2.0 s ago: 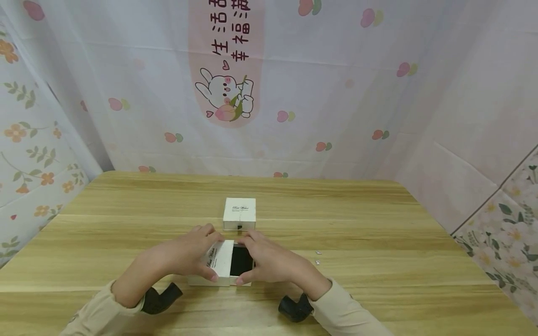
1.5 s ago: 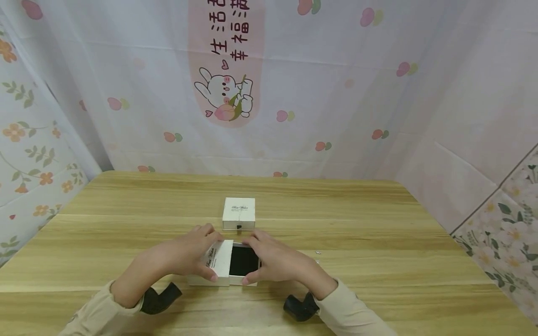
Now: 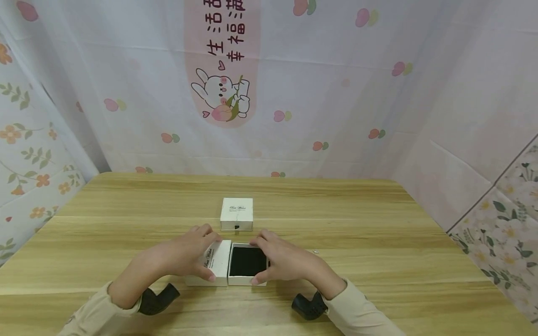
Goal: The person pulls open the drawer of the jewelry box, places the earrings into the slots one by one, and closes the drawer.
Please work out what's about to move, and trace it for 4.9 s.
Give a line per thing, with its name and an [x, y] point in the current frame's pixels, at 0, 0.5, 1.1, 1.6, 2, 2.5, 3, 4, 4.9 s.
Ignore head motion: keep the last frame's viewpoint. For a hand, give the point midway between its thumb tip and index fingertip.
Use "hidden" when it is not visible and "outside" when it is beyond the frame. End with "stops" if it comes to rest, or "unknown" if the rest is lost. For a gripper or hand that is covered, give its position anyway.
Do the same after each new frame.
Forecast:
left hand: [223, 264] [222, 264] [221, 262] [231, 257] [242, 259] [247, 262] stops
right hand: [253, 264] [255, 264] [256, 264] [255, 263] [256, 264] [255, 263] [255, 263] [276, 233] [323, 250]

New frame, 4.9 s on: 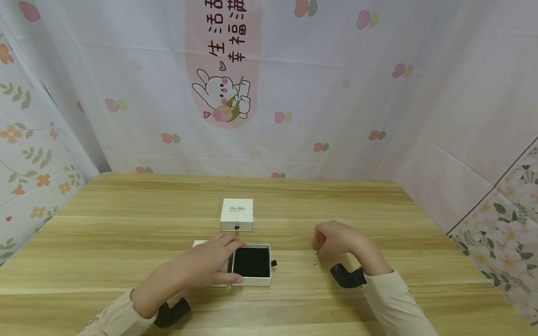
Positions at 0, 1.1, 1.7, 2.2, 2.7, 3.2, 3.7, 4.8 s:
small silver earring: [315, 252] [315, 253] [314, 252] [312, 249] [308, 242] [304, 237] [299, 237] [265, 244]
right hand: [323, 251] [319, 255] [318, 253] [318, 249] [316, 243] [311, 240] [306, 238] [272, 243]

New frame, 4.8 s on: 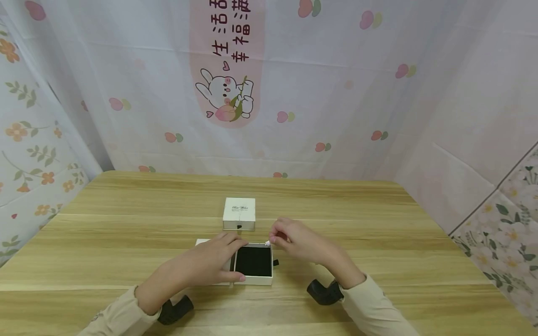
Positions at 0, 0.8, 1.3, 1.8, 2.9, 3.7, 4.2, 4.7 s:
small silver earring: [267, 244] [252, 255] stops
right hand: [274, 243] [257, 254] [254, 256] [253, 254] [255, 254] [254, 252] [255, 251] [251, 258]

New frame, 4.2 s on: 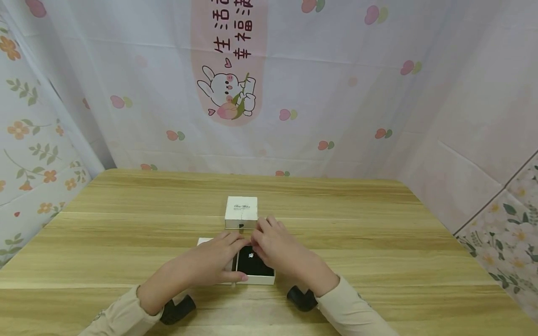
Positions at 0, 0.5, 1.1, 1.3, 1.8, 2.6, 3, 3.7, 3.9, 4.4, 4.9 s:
right hand: [257, 250] [254, 258] [254, 257] [254, 257] [253, 259] [259, 256] [259, 255] [283, 242] [293, 243] [319, 259] [324, 264]

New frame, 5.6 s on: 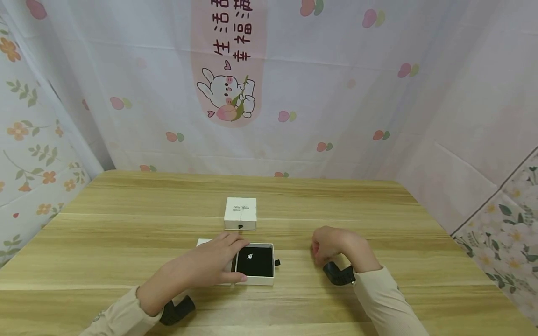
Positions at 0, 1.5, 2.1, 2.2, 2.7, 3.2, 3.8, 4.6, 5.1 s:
small silver earring: [316, 259] [311, 245] [305, 243] [303, 242] [293, 241] [276, 247] [256, 258] [251, 268] [250, 267]
right hand: [326, 261] [314, 249] [310, 243] [308, 242] [298, 242] [278, 248] [259, 259] [254, 263] [252, 267]

